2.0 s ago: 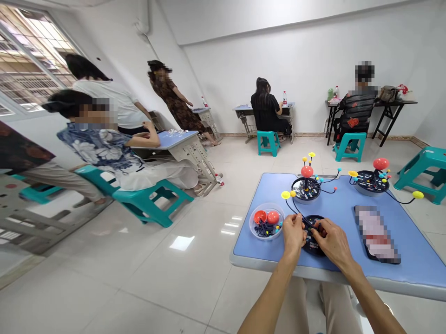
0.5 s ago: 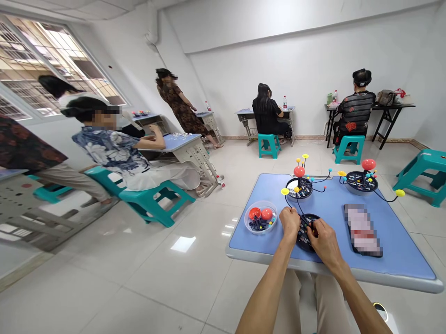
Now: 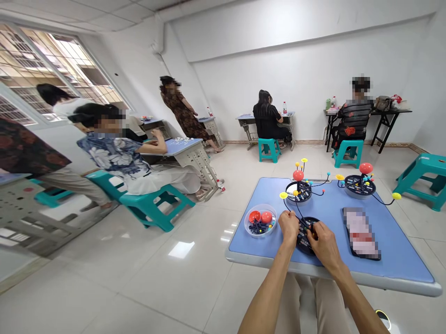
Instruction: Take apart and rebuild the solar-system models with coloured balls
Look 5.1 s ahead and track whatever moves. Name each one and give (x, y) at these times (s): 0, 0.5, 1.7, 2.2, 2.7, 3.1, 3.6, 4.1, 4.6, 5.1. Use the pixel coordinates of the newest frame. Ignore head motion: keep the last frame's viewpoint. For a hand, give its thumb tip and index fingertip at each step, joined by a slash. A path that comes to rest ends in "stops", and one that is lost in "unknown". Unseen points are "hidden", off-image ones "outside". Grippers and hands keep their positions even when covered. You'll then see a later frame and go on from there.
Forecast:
yellow ringed planet: (284, 196) (284, 196) (284, 198) (259, 204) (256, 217) stops
small orange-yellow ball: (295, 193) (295, 193) (295, 193) (295, 193) (285, 196) (277, 199) (268, 201) (261, 222) stops
curved black rod: (289, 208) hidden (292, 217) hidden hidden hidden hidden hidden (292, 214) (295, 217)
round black model base: (308, 236) (309, 236) (312, 240) (312, 240) (312, 240) (312, 240) (312, 240) (312, 240) (315, 239) (317, 243)
right hand: (310, 228)/(311, 235) (311, 229)/(312, 236) (286, 200)/(284, 201) (257, 209)/(259, 205) (267, 197)/(269, 196) (293, 199)/(295, 203) (270, 204)/(268, 201) (267, 207)/(266, 208) (313, 236)/(315, 231) (318, 236)/(317, 239)

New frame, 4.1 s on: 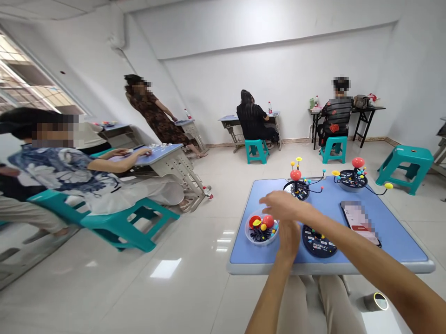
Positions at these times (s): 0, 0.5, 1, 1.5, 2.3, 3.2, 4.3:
curved black rod: hidden (294, 214) (297, 217) (295, 217) (297, 215) (307, 214) (312, 211)
round black model base: (319, 239) (320, 236) (323, 240) (323, 241) (324, 236) (327, 234) (327, 234)
left hand: (292, 213)/(293, 206) (297, 218)/(298, 220) (305, 215)/(303, 224) (302, 217)/(302, 224) (300, 213)/(302, 222) (320, 241)/(327, 242) (323, 239)/(328, 240)
right hand: (269, 210)/(268, 211) (318, 233)/(319, 228) (323, 233)/(321, 236) (321, 233)/(320, 238) (322, 231)/(322, 233) (326, 221)/(324, 223) (326, 214)/(320, 214)

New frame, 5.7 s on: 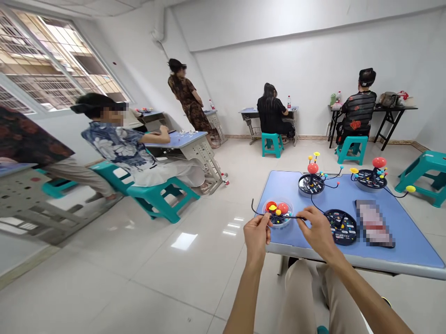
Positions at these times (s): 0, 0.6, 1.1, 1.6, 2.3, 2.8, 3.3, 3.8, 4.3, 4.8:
curved black rod: (273, 216) (266, 208) (263, 213) stops
curved black rod: (316, 207) (316, 207) (316, 207) (316, 207) (313, 203) (328, 198) (282, 218) (263, 213) (266, 201) (274, 207)
round black model base: (340, 227) (340, 227) (335, 224) (332, 220) (333, 222) (336, 221) stops
left hand: (270, 212)/(271, 224) (277, 211)/(273, 222) (317, 225)/(319, 233) (335, 237)/(343, 229) (336, 237)/(343, 229) (335, 231)/(339, 223) (294, 216)/(295, 225) (262, 212)/(263, 221) (269, 204)/(269, 217) (274, 204)/(272, 210)
right hand: (301, 218)/(295, 219) (318, 224)/(314, 223) (338, 222)/(339, 220) (336, 218)/(338, 223) (336, 215)/(333, 218) (347, 209)/(343, 212) (321, 235)/(319, 236) (321, 240)/(316, 245) (290, 208)/(287, 213) (303, 218)/(299, 218)

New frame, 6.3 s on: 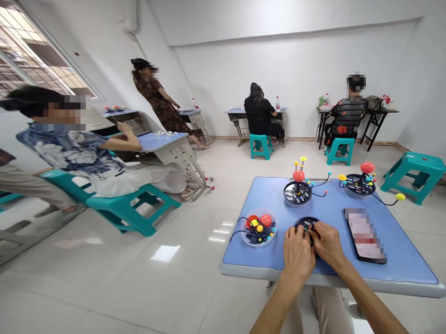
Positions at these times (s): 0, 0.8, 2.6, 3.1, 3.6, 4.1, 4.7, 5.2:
short black connector arm: hidden (313, 227) (311, 259) (328, 223) (315, 225) (314, 225) (312, 226) (313, 231)
left hand: (310, 244)/(311, 238) (318, 250)/(303, 216) (314, 263)/(318, 261) (319, 256)/(296, 226) stops

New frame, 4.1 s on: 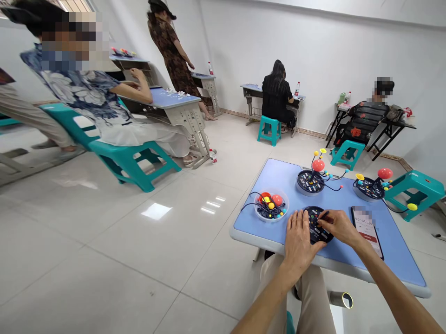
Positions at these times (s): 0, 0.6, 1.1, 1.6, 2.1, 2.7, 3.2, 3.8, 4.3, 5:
curved black rod: (259, 195) (259, 195) (259, 195) (259, 195) (259, 195) (254, 198) (249, 194) (261, 196) (274, 194) (279, 199)
left hand: (323, 242)/(308, 211) (324, 243)/(308, 210) (325, 243)/(308, 211) (326, 241)/(307, 209) (291, 231)/(288, 217) (246, 208)/(252, 205) (253, 198)/(253, 201) (264, 200)/(260, 195) (273, 201)/(281, 199) (281, 208)/(280, 209)
right hand: (319, 221)/(317, 224) (315, 222)/(316, 226) (320, 225)/(315, 220) (318, 221)/(316, 225) (331, 212)/(327, 209) (277, 205)/(274, 208) (280, 208)/(274, 208) (279, 204)/(273, 206) (277, 204)/(278, 201) (282, 196)/(279, 206)

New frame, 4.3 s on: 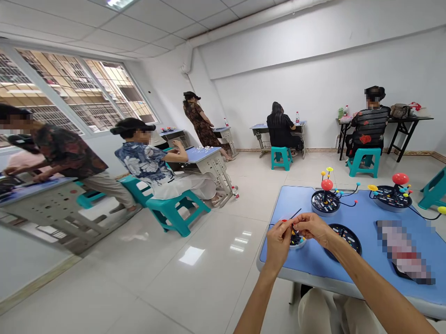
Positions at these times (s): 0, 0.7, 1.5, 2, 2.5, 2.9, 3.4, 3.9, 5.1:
curved black rod: (291, 219) (295, 223) (311, 255) (326, 261) (332, 265) (341, 267) (354, 265) (370, 261) (375, 264)
left hand: (290, 226)/(298, 222) (297, 232)/(298, 233) (300, 265)/(299, 261) (320, 268)/(319, 265) (322, 279)/(319, 272) (338, 276)/(334, 270) (342, 259)/(335, 258) (359, 257)/(351, 256) (359, 257)/(358, 258)
right hand: (294, 228)/(295, 226) (294, 221)/(296, 230) (318, 237)/(321, 253) (334, 260)/(327, 264) (342, 255)/(333, 249) (348, 251)/(338, 237) (371, 269)/(356, 265) (382, 261)/(373, 265) (387, 266)/(375, 269)

